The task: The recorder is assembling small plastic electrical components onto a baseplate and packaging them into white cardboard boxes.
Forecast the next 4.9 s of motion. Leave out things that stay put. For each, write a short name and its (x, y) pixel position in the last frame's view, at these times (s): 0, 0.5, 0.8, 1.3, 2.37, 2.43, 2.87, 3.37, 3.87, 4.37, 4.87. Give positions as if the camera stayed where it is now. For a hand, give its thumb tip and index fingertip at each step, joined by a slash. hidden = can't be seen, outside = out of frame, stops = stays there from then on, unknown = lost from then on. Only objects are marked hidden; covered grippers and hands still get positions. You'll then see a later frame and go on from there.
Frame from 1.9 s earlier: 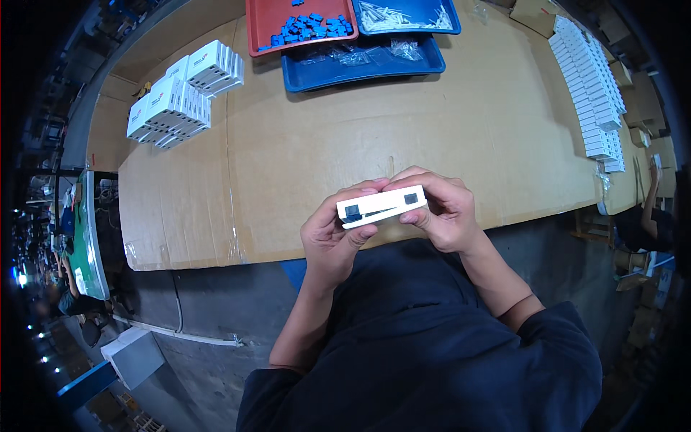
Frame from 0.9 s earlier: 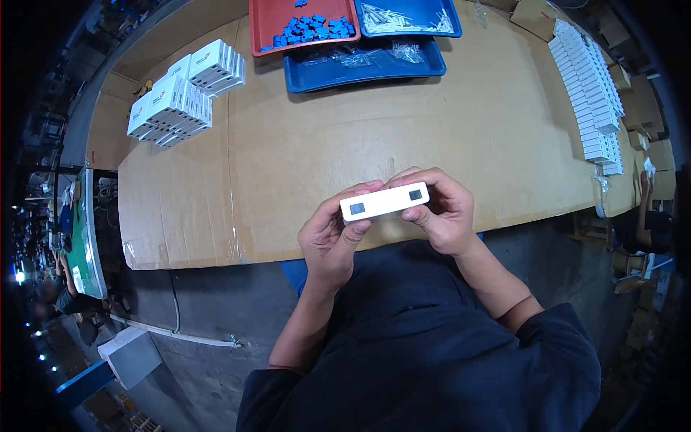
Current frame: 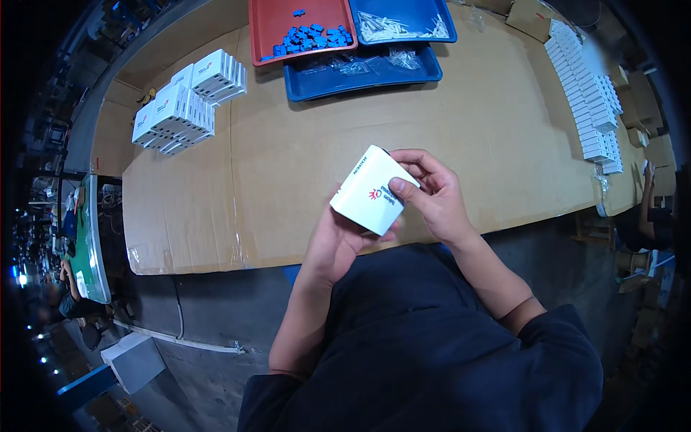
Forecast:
white plastic terminal box with logo: (375, 191) (349, 178) (369, 183) (526, 179) (616, 134) (616, 133) (610, 123) hidden hidden hidden hidden
left hand: (330, 188)/(368, 186) (359, 192)/(348, 174) (389, 218)/(369, 172) (423, 219)/(425, 181) (496, 240)/(501, 208) (497, 241)/(502, 209) (497, 239)/(499, 210) (511, 244)/(515, 213) (506, 228)/(507, 208) (358, 202)/(354, 189) (268, 216)/(253, 209)
right hand: (391, 185)/(386, 157) (385, 193)/(386, 147) (374, 217)/(383, 139) (546, 179)/(530, 171) (617, 127)/(614, 130) (618, 127)/(615, 129) (614, 119)/(611, 122) (651, 145)/(653, 141) (543, 178)/(545, 187) (461, 158)/(459, 150) (202, 59)/(207, 52)

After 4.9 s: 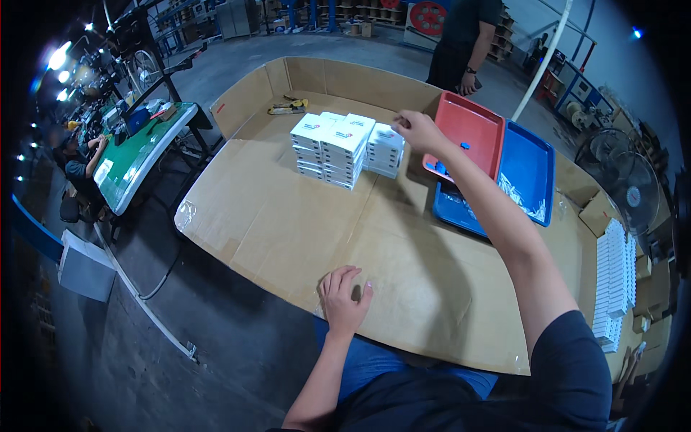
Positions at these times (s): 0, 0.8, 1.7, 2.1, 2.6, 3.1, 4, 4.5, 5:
white plastic terminal box with logo: (360, 123) (353, 118) (497, 186) (458, 260) (465, 297) (481, 302) (466, 306) (461, 305) (445, 297)
left hand: (364, 285)/(357, 273) (364, 288)/(355, 279) (358, 285)/(354, 274) (446, 271)/(448, 249) (460, 277)/(468, 282) (477, 285)/(482, 291) (459, 295)/(467, 296) (453, 291)/(465, 294) (443, 286)/(450, 272)
right hand: (391, 128)/(394, 124) (358, 124)/(368, 123) (508, 188)/(515, 169) (471, 269)/(461, 271) (473, 305)/(485, 293) (470, 322)/(488, 282) (468, 330)/(475, 290) (475, 322)/(468, 286) (464, 310)/(462, 293)

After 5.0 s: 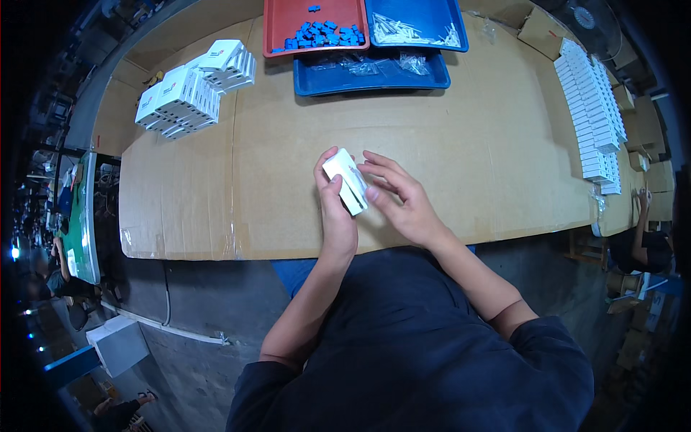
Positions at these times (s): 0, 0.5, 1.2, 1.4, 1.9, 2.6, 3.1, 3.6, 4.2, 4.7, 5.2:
white plastic terminal box with logo: (347, 181) (340, 180) (337, 181) (345, 177) (334, 195) (332, 201) (357, 197) (365, 203) (366, 203) (341, 183) (341, 186)
left hand: (328, 173)/(339, 151) (322, 195)/(318, 148) (329, 198)/(312, 149) (356, 206)/(313, 148) (353, 227)/(314, 163) (331, 227)/(315, 165) (318, 180)/(354, 164) (335, 181)/(371, 173) (335, 180)/(369, 173) (321, 176)/(340, 157) (324, 178)/(348, 169)
right hand: (369, 192)/(361, 169) (356, 210)/(351, 173) (366, 185)/(352, 166) (357, 182)/(346, 167) (340, 207)/(335, 173) (345, 207)/(335, 174) (360, 228)/(353, 168) (360, 241)/(361, 179) (366, 234)/(361, 176) (366, 196)/(355, 157) (360, 209)/(350, 177)

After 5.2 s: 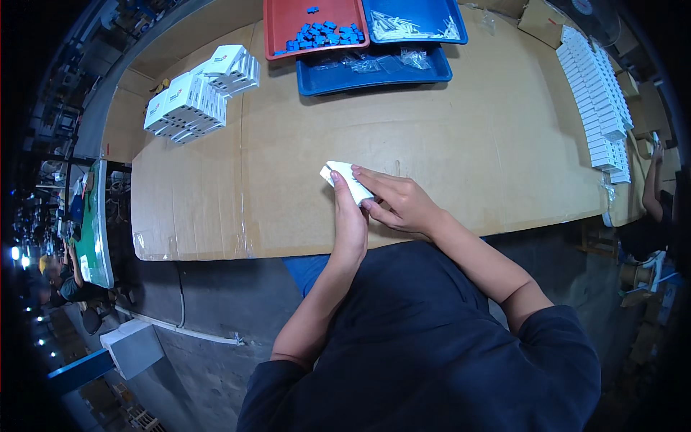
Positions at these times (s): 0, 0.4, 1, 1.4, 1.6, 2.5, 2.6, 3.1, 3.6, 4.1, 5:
white plastic terminal box with logo: (348, 183) (348, 182) (346, 179) (350, 169) (341, 168) (344, 180) (342, 177) (343, 180) (341, 194) (344, 196) (381, 184)
left hand: (330, 175)/(355, 166) (335, 174)/(357, 170) (341, 176)/(327, 154) (333, 176)/(321, 143) (320, 170)/(321, 140) (325, 193)/(323, 146) (328, 193)/(321, 145) (364, 204)/(315, 145) (343, 218)/(321, 160) (344, 218)/(326, 161) (352, 168)/(388, 160)
right hand: (367, 204)/(356, 172) (368, 200)/(359, 173) (366, 175)/(354, 161) (357, 183)/(352, 156) (352, 195)/(347, 158) (361, 198)/(352, 167) (361, 199)/(351, 170) (349, 184)/(345, 161) (348, 202)/(343, 165) (356, 200)/(345, 170) (372, 219)/(376, 156)

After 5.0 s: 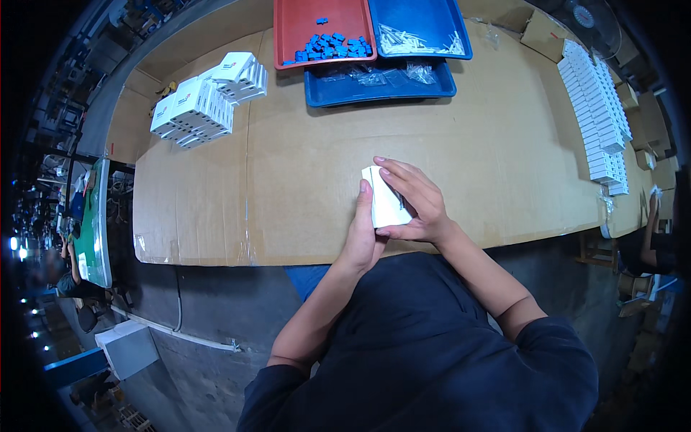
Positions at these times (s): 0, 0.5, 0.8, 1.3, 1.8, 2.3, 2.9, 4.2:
white plastic terminal box with logo: (385, 197) (383, 178) (354, 181) (359, 185) (355, 188) (357, 178) (346, 181) (340, 201)
left hand: (358, 180)/(392, 173) (353, 184)/(389, 172) (334, 176)/(360, 162) (351, 178)/(368, 174) (345, 182)/(363, 179) (376, 198)/(330, 147) (327, 193)/(330, 151) (358, 222)/(318, 167)
right hand: (376, 231)/(382, 169) (396, 206)/(385, 153) (378, 207)/(370, 162) (376, 207)/(368, 176) (376, 204)/(365, 179) (369, 186)/(361, 171) (356, 209)/(353, 175) (344, 202)/(339, 176)

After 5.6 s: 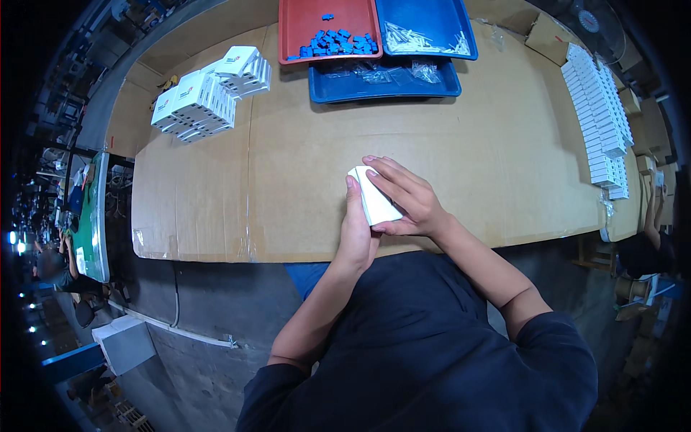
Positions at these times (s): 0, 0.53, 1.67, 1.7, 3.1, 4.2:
white plastic terminal box with logo: (375, 195) (377, 173) (354, 180) (354, 179) (349, 183) (342, 192)
left hand: (345, 178)/(379, 168) (382, 185)/(356, 153) (343, 174)/(362, 170) (339, 172)/(362, 168) (340, 202)/(334, 151) (356, 226)/(320, 160)
right hand: (371, 229)/(369, 172) (400, 170)/(370, 150) (375, 192)/(366, 172) (376, 188)/(366, 171) (364, 211)/(359, 177) (349, 204)/(344, 166)

